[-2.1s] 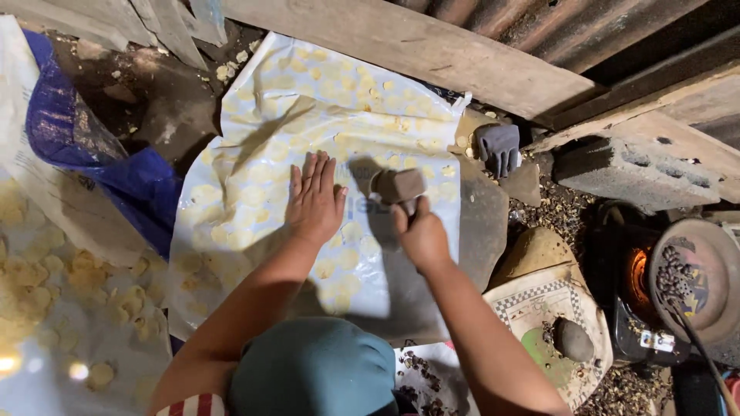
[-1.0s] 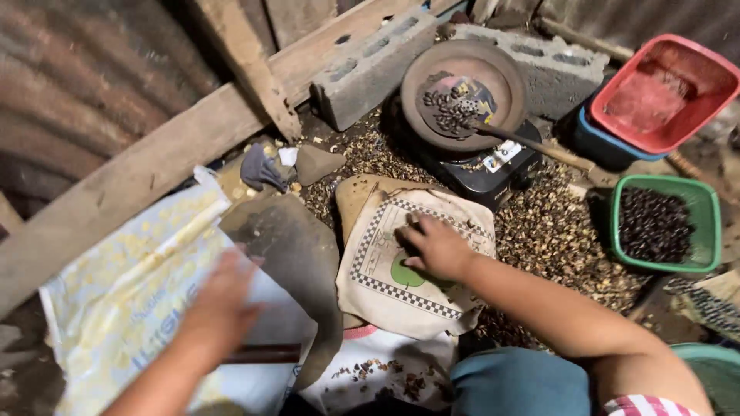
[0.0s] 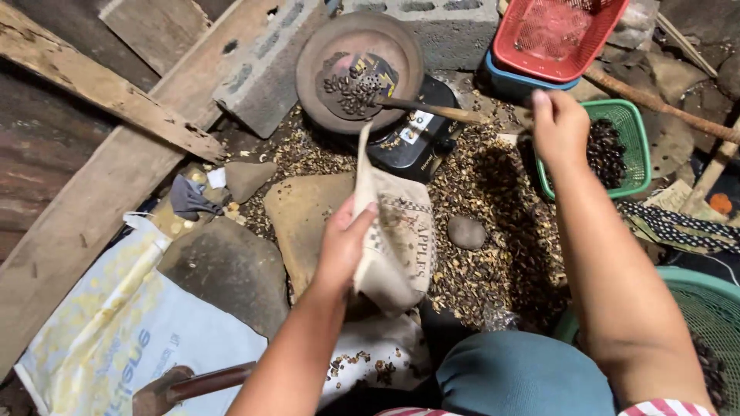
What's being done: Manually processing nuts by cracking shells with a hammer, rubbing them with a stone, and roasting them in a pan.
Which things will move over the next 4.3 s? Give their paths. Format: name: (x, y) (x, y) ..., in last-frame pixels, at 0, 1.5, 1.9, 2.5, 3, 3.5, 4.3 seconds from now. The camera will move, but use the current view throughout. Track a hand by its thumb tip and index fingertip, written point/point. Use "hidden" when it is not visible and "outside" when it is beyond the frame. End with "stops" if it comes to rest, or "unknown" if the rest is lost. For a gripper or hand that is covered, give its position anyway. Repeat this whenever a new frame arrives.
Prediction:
apple-print cloth: (392, 237) (374, 247) stops
flat round scoop with wooden handle: (387, 101) (402, 90) (369, 102) (371, 108) (368, 105) stops
left hand: (370, 209)/(365, 190) (360, 284)/(327, 250) (358, 283)/(326, 250) (357, 285)/(326, 252) (352, 289)/(324, 253) (351, 282)/(324, 250) (421, 330)/(454, 305)
right hand: (530, 101)/(528, 110) (456, 117)/(456, 111) (413, 123)/(411, 123) (416, 137)/(414, 134) (402, 145)/(400, 138) (577, 191)/(588, 189) (571, 202)/(577, 213)

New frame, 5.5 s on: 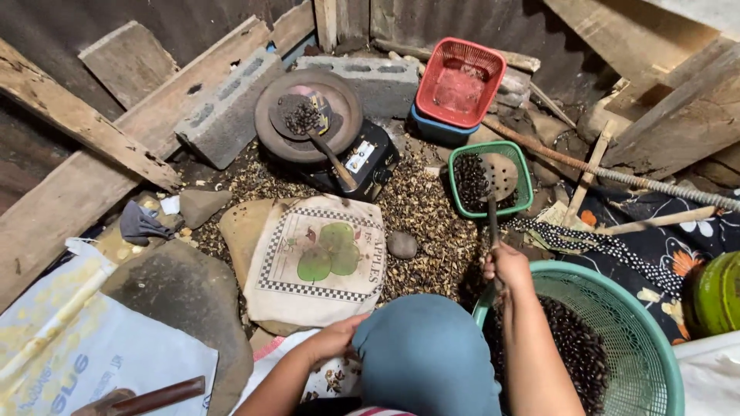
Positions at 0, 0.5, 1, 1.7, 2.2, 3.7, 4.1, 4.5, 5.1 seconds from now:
flat round scoop with wooden handle: (316, 139) (316, 139) (307, 142) (286, 109) (277, 104) (306, 135) (304, 134) (310, 118) (307, 123)
perforated metal ladle: (495, 193) (489, 193) (433, 130) (344, 94) (337, 106) (485, 175) stops
scoopful of dark nuts: hidden (479, 172) (402, 105) (301, 110) (301, 110) hidden hidden hidden hidden
left hand: (363, 325)/(377, 316) (331, 196)/(340, 203) (321, 174)/(333, 176) (269, 162)/(289, 171) (258, 157)/(277, 166) (315, 193)/(327, 194) (325, 214)/(321, 205) (270, 253)/(261, 236) (278, 246)/(261, 233)
right hand: (496, 245)/(488, 239) (510, 254)/(504, 247) (485, 198)/(477, 190) (369, 146)/(371, 131) (363, 149)/(364, 139) (468, 230)/(478, 219) (329, 179)/(332, 182) (359, 160)/(358, 152) (367, 164)/(363, 152)

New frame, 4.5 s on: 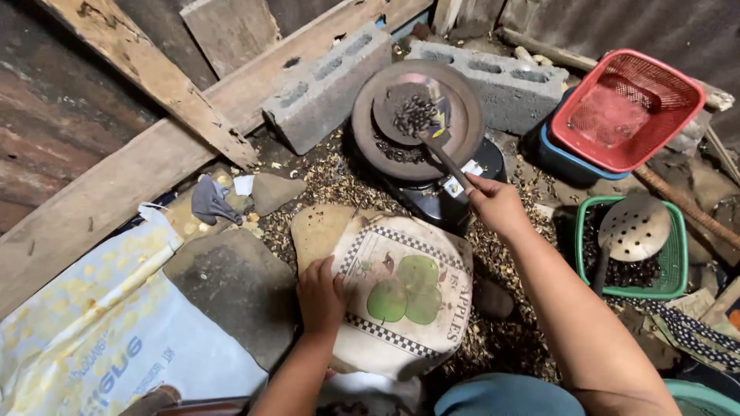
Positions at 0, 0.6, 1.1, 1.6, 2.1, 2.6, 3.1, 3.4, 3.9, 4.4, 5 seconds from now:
round grey stone: (493, 298) (493, 298) (493, 298) (493, 298) (493, 298) (493, 298) (493, 298) (493, 298) (493, 298) (494, 296) (435, 283)
flat round scoop with wooden handle: (425, 136) (429, 150) (413, 142) (431, 134) (423, 137) (431, 150) (422, 148) (421, 171) stops
left hand: (340, 278)/(333, 257) (352, 279)/(336, 258) (365, 284)/(344, 258) (365, 284)/(344, 257) (363, 285)/(344, 259) (364, 285)/(344, 259) (368, 287)/(347, 259) (361, 287)/(338, 258) (342, 256)/(331, 235) (382, 283)/(380, 281) (390, 291)/(384, 283)
right hand: (468, 195)/(469, 183) (484, 208)/(481, 191) (471, 199)/(465, 183) (481, 189)/(478, 174) (481, 183)/(477, 169) (495, 198)/(491, 183) (454, 150)/(462, 144) (400, 137)/(414, 122) (409, 126)/(409, 132) (484, 302)/(490, 276) (428, 289)/(435, 261)

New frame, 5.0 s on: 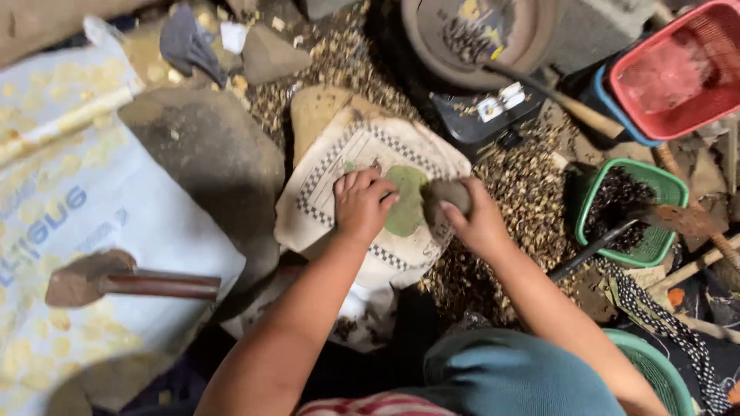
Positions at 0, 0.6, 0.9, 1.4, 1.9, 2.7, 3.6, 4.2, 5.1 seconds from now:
round grey stone: (446, 200) (412, 183) (405, 189) (393, 176) (396, 178) (394, 173) (403, 170) (394, 172) (397, 176)
left hand: (393, 199)/(389, 189) (371, 195)/(372, 181) (379, 191)/(376, 181) (363, 194)/(368, 180) (378, 194)/(374, 180) (367, 197)/(362, 182) (364, 199)/(363, 181) (364, 198)/(362, 183) (358, 192)/(358, 180)
right hand: (440, 204)/(454, 177) (411, 193)/(414, 168) (408, 210)/(400, 187) (393, 192)/(391, 164) (400, 197)/(397, 166) (400, 190)/(397, 162) (402, 182)/(406, 157) (395, 182)/(394, 156) (396, 189)/(400, 162)

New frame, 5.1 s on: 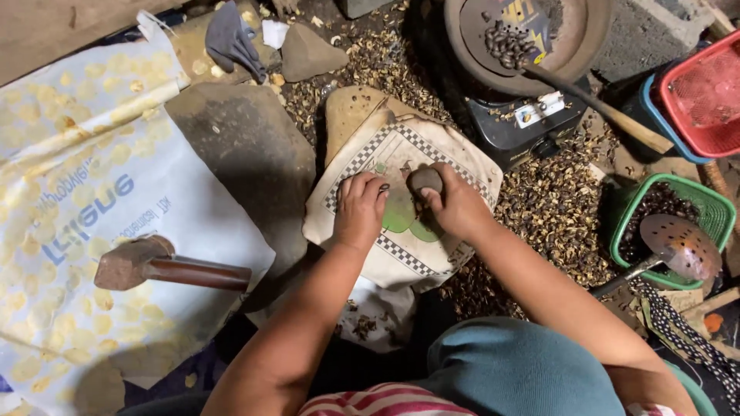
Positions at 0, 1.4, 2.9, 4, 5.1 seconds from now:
round grey stone: (425, 183) (404, 184) (400, 193) (370, 186) (419, 164)
left hand: (386, 196)/(387, 184) (389, 201)/(386, 191) (382, 196)/(379, 188) (362, 205)/(350, 175) (371, 204)/(367, 182)
right hand: (424, 196)/(430, 169) (407, 202)/(408, 172) (405, 203)/(403, 178) (379, 200)/(373, 172) (421, 214)/(427, 209)

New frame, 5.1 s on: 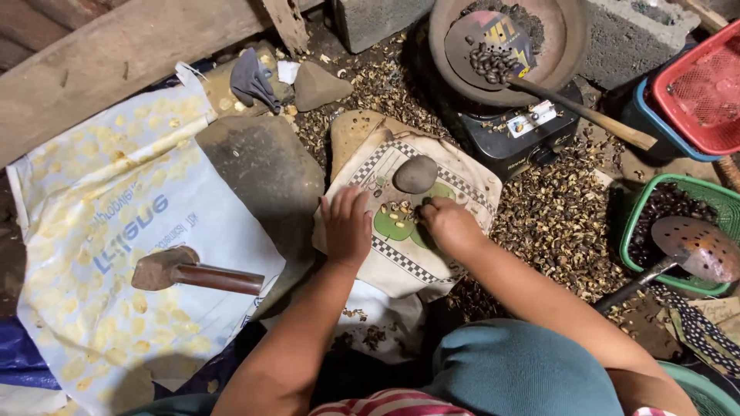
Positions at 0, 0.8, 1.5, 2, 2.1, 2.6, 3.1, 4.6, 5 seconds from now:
handful of nut kernels: (398, 213) (398, 213) (398, 213) (398, 213) (370, 224) (372, 228) (366, 229) (220, 199) hidden
left hand: (373, 212)/(368, 192) (376, 211)/(383, 205) (376, 210)/(384, 221) (357, 210)/(362, 195) (364, 205)/(377, 200) (367, 204)/(379, 209) (353, 208)/(363, 213) (215, 173)/(228, 188) (123, 246)/(126, 242)
right hand: (424, 221)/(429, 217) (436, 219)/(438, 210) (419, 213)/(417, 211) (421, 214)/(418, 206) (420, 211)/(413, 205) (399, 230)/(403, 222) (399, 227)/(397, 216) (533, 315)/(509, 306) (258, 298)/(264, 267)

